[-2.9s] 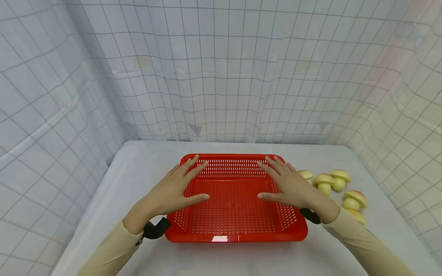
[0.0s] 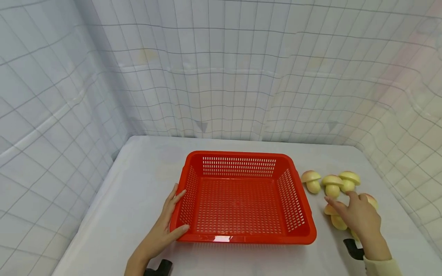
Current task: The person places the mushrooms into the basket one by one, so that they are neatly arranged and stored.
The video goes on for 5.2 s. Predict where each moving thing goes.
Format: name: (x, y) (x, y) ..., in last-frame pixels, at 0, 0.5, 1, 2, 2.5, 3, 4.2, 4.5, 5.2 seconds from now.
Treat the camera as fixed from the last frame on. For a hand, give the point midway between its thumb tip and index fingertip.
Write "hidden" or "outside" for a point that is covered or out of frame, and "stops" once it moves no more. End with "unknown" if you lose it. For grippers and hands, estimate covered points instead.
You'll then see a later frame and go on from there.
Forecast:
yellow toy mushroom with reddish cap: (336, 215) (336, 215) (336, 215) (331, 211) (328, 208) (328, 203) (331, 188) (327, 183) (298, 168)
right hand: (330, 196) (326, 197) (322, 200) (320, 202) (318, 201) (319, 197) (323, 182) (318, 177) (288, 165)

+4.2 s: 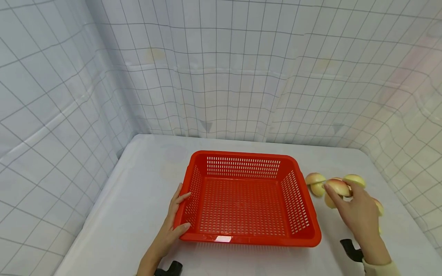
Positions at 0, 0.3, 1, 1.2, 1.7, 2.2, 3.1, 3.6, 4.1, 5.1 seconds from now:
yellow toy mushroom with reddish cap: (336, 191) (332, 185) (303, 170) (295, 167) (275, 165) (255, 170) (232, 178) (224, 181) (218, 184) (216, 185)
right hand: (328, 185) (323, 179) (293, 166) (284, 164) (262, 161) (242, 169) (219, 177) (211, 180) (206, 182) (205, 182)

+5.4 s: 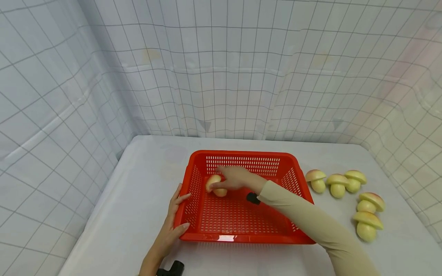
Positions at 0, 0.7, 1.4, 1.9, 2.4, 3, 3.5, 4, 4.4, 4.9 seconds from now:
yellow toy mushroom with reddish cap: (367, 225) (367, 225) (367, 225) (367, 225) (367, 225) (367, 225) (357, 222) (352, 220) (352, 219) (352, 214)
right hand: (206, 180) (242, 167) (298, 171) (325, 180) (347, 193) (360, 210) (357, 217) (352, 218) (351, 218) (350, 211)

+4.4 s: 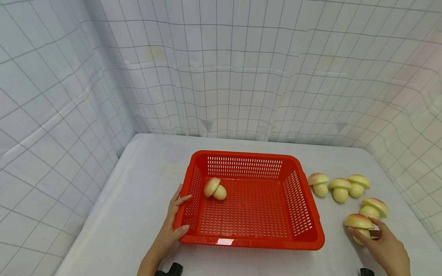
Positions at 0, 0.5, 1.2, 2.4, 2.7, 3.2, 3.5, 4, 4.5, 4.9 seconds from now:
yellow toy mushroom with reddish cap: (360, 226) (360, 220) (356, 211) (329, 191) (318, 187) (300, 179) (288, 176) (272, 173) (259, 176) (252, 182)
right hand: (355, 224) (354, 217) (348, 209) (319, 189) (308, 187) (290, 180) (278, 177) (261, 175) (249, 177) (242, 182)

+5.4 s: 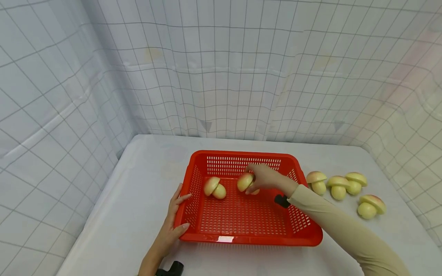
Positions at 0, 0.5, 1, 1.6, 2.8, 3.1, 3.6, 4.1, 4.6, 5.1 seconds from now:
right hand: (238, 184) (236, 185) (235, 184) (234, 183) (306, 163) (320, 173) (320, 182) (316, 183) (313, 184) (312, 184)

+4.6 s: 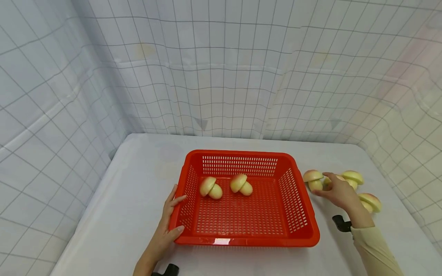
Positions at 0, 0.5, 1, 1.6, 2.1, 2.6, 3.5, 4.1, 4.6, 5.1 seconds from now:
yellow toy mushroom with reddish cap: (314, 180) (314, 180) (313, 180) (315, 183) (320, 184) (323, 181) (320, 173) (298, 166) (281, 170) (270, 174)
right hand: (310, 183) (310, 183) (309, 180) (308, 184) (313, 184) (316, 181) (313, 175) (290, 167) (273, 171) (262, 174)

